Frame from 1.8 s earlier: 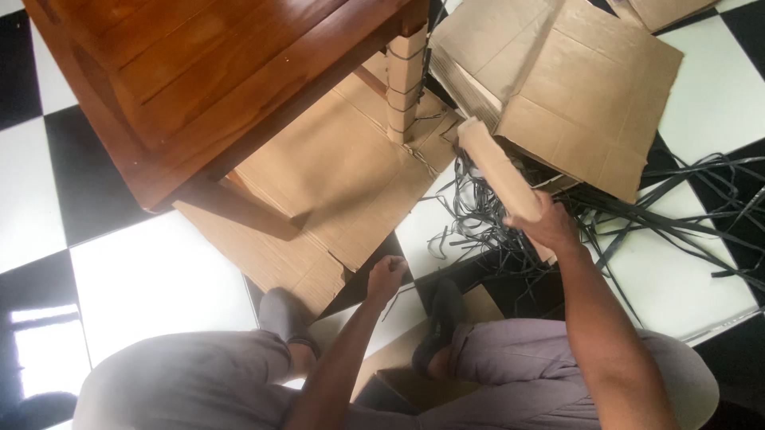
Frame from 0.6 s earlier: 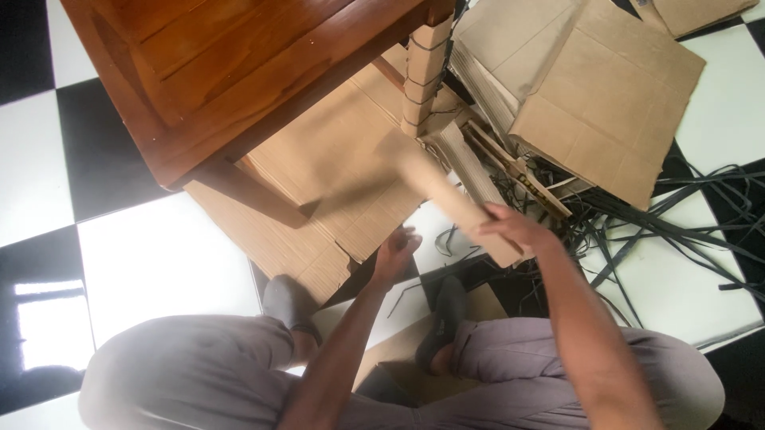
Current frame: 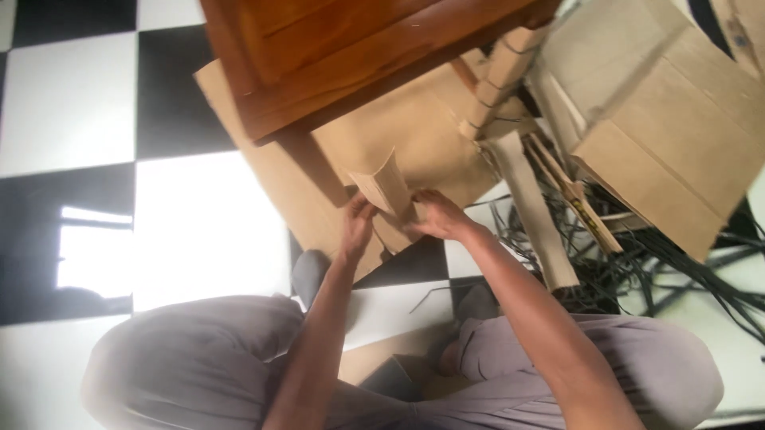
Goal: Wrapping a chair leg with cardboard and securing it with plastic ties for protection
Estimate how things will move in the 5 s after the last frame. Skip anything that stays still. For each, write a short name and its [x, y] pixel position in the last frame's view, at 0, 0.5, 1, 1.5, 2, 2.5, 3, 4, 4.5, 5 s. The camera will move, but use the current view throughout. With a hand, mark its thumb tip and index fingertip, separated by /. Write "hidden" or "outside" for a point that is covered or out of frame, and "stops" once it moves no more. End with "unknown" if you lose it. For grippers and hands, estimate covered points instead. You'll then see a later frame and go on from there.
curled cardboard sleeve: [387, 195] [322, 172] stops
long corrugated cardboard strip: [533, 209] [533, 209] [533, 209] [533, 209] [533, 209] [533, 209] [536, 201] [642, 258] stops
short bent plastic tie: [427, 295] [427, 295] [427, 295] [427, 295] [419, 277] [407, 233] [427, 261] [443, 292] [446, 281] [445, 279]
left hand: [380, 202]/[384, 195] [302, 182]/[305, 176] [341, 170]/[308, 149] [345, 197]/[308, 190] [378, 224]/[377, 218] [406, 230]/[406, 219] [426, 262]/[431, 253] [443, 297]/[446, 293] [451, 271]/[448, 277] [453, 266]/[452, 264]
right hand: [406, 227]/[411, 200] [339, 193]/[346, 183] [350, 191]/[359, 184] [423, 234]/[425, 235] [443, 271]/[442, 275] [419, 233]/[419, 233] [511, 224]/[509, 225] [547, 258]/[549, 257] [504, 245]/[504, 241] [500, 240]/[500, 245]

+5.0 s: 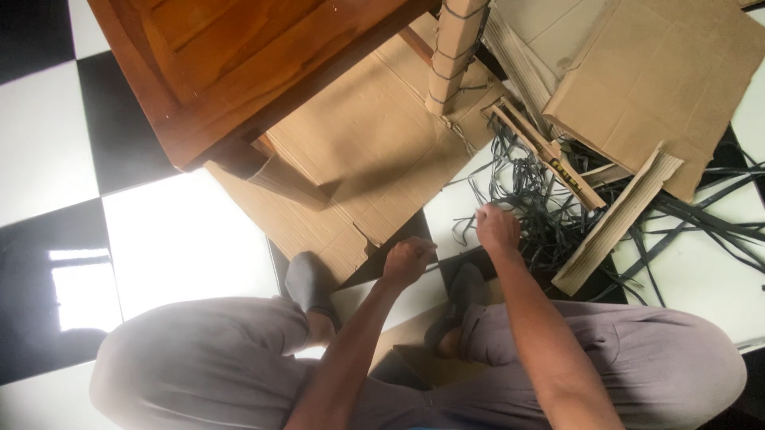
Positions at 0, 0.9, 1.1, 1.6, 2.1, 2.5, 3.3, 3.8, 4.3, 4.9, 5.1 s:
curled cardboard sleeve: [287, 180] [287, 180] [287, 180] [270, 155] [258, 149] [258, 150] [235, 166] [226, 171] [220, 175] [218, 177] [211, 177]
short bent plastic tie: [430, 263] [372, 271] stops
long black plastic tie: [470, 222] [381, 191] [346, 187] [301, 131] [279, 99] [268, 116] [245, 151] [239, 155] [237, 157] stops
left hand: [434, 249]/[434, 247] [361, 179]/[376, 187] [308, 175]/[327, 189] [286, 149]/[239, 126] [274, 139]/[241, 113] [274, 138]/[252, 113] [242, 141]/[248, 135] [233, 146]/[212, 114] [234, 146]/[238, 146] [231, 159]/[238, 153] [235, 163]/[238, 166]
right hand: [480, 212]/[482, 217] [388, 191]/[389, 199] [368, 176]/[369, 184] [312, 133]/[321, 139] [289, 100]/[298, 105] [268, 121]/[269, 126] [222, 170]/[251, 128] [218, 171]/[244, 134] [224, 175]/[243, 135] [225, 171]/[257, 146] [219, 167]/[260, 153]

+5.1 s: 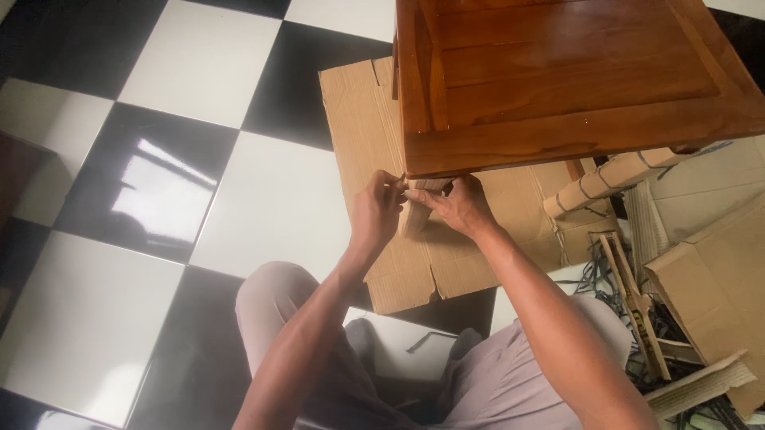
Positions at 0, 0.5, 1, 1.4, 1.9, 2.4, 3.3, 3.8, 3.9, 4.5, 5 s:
curled cardboard sleeve: [418, 208] [428, 207] [434, 206] [436, 198] stops
long black plastic tie: [405, 186] [410, 196] [420, 201] [425, 204] [425, 209] [420, 214] [409, 206] [415, 209] stops
left hand: [400, 186]/[398, 187] [411, 189]/[416, 196] [409, 199]/[413, 207] [413, 200]/[415, 207] [420, 202]/[423, 209] [417, 206]/[416, 213] [399, 217]/[402, 219] [404, 217]/[411, 219] [398, 214]/[406, 206] [409, 193]/[414, 201] [413, 195]/[419, 205]
right hand: [399, 188]/[425, 189] [411, 189]/[442, 194] [434, 203]/[445, 194] [447, 214]/[448, 199] [432, 216]/[426, 218] [426, 215]/[426, 218] [419, 204]/[419, 220] [412, 198]/[411, 205] [413, 197]/[413, 203] [404, 217]/[407, 226] [413, 241]/[421, 246]

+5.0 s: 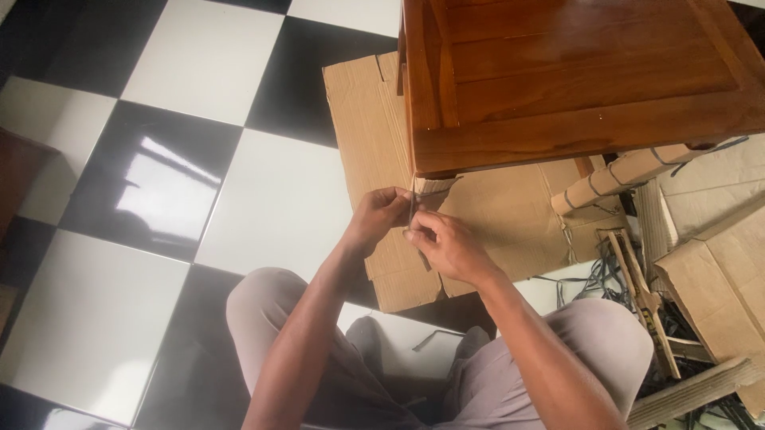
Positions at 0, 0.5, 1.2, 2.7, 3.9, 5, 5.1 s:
left hand: [412, 192]/[417, 202] [416, 195]/[418, 202] [418, 194]/[420, 203] [400, 210]/[399, 220] [393, 178]/[415, 194] [399, 186]/[407, 202] [396, 184]/[405, 202]
right hand: [411, 238]/[419, 243] [415, 250]/[425, 256] [465, 248]/[466, 254] [418, 221]/[409, 207] [418, 200]/[411, 216] [403, 221]/[402, 225] [402, 221]/[400, 225]

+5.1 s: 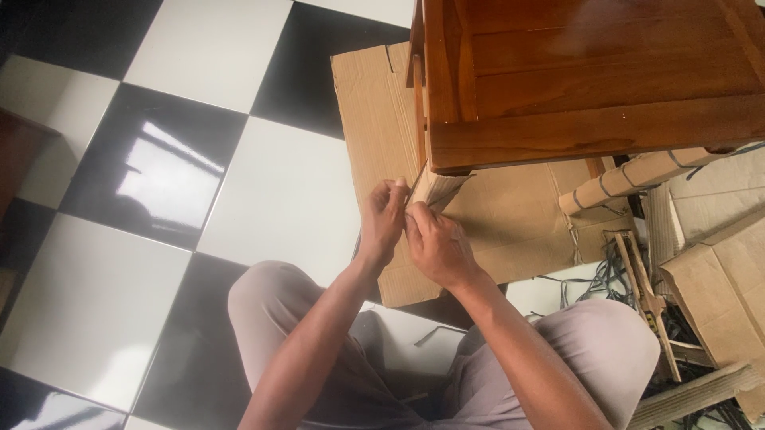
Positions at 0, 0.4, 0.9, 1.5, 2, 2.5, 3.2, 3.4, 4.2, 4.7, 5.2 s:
long black plastic tie: [410, 195] [407, 204] [412, 197] [423, 191] [416, 195] [429, 181] [434, 178] stops
left hand: [405, 178]/[413, 197] [381, 172]/[392, 173] [400, 179]/[418, 187] [412, 189]/[434, 188] [414, 197]/[407, 200] [403, 169]/[402, 178] [422, 155]/[426, 157] [414, 161]/[418, 162] [416, 163]/[413, 167] [408, 147]/[407, 152] [433, 170]/[420, 162]
right hand: [410, 216]/[408, 220] [421, 208]/[414, 205] [419, 210]/[422, 220] [425, 203]/[425, 221] [430, 202]/[426, 210] [451, 196]/[461, 193] [466, 185]/[478, 180] [460, 191]/[473, 186] [470, 193]/[461, 188] [463, 199]/[448, 189] [461, 200]/[452, 191]

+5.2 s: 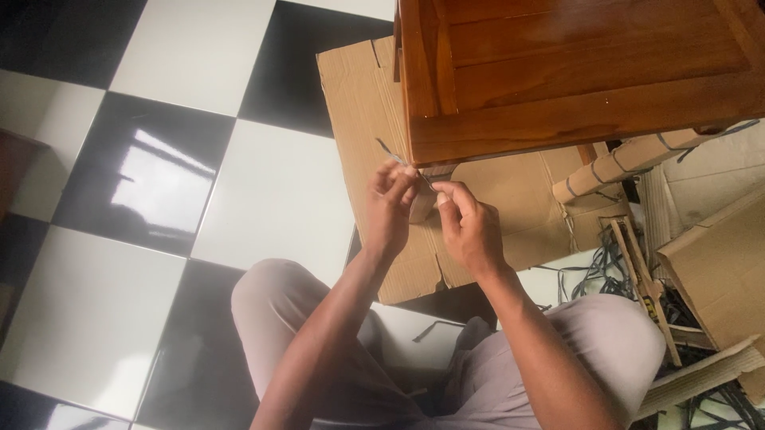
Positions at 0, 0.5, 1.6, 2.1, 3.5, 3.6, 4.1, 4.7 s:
long black plastic tie: [417, 173] [418, 183] [425, 183] [419, 185] [416, 188] [415, 189] stops
left hand: [413, 169]/[401, 161] [415, 175]/[414, 169] [414, 183]/[418, 182] [413, 182]/[416, 181] [406, 173]/[406, 173] [405, 174]/[404, 173] [401, 163]/[404, 164] [419, 178]/[397, 166]
right hand: [443, 198]/[433, 189] [436, 200]/[416, 187] [423, 187]/[431, 188] [422, 196]/[418, 185] [434, 203]/[439, 217] [433, 208]/[436, 224] [422, 221]/[428, 243] [440, 252]/[441, 258]

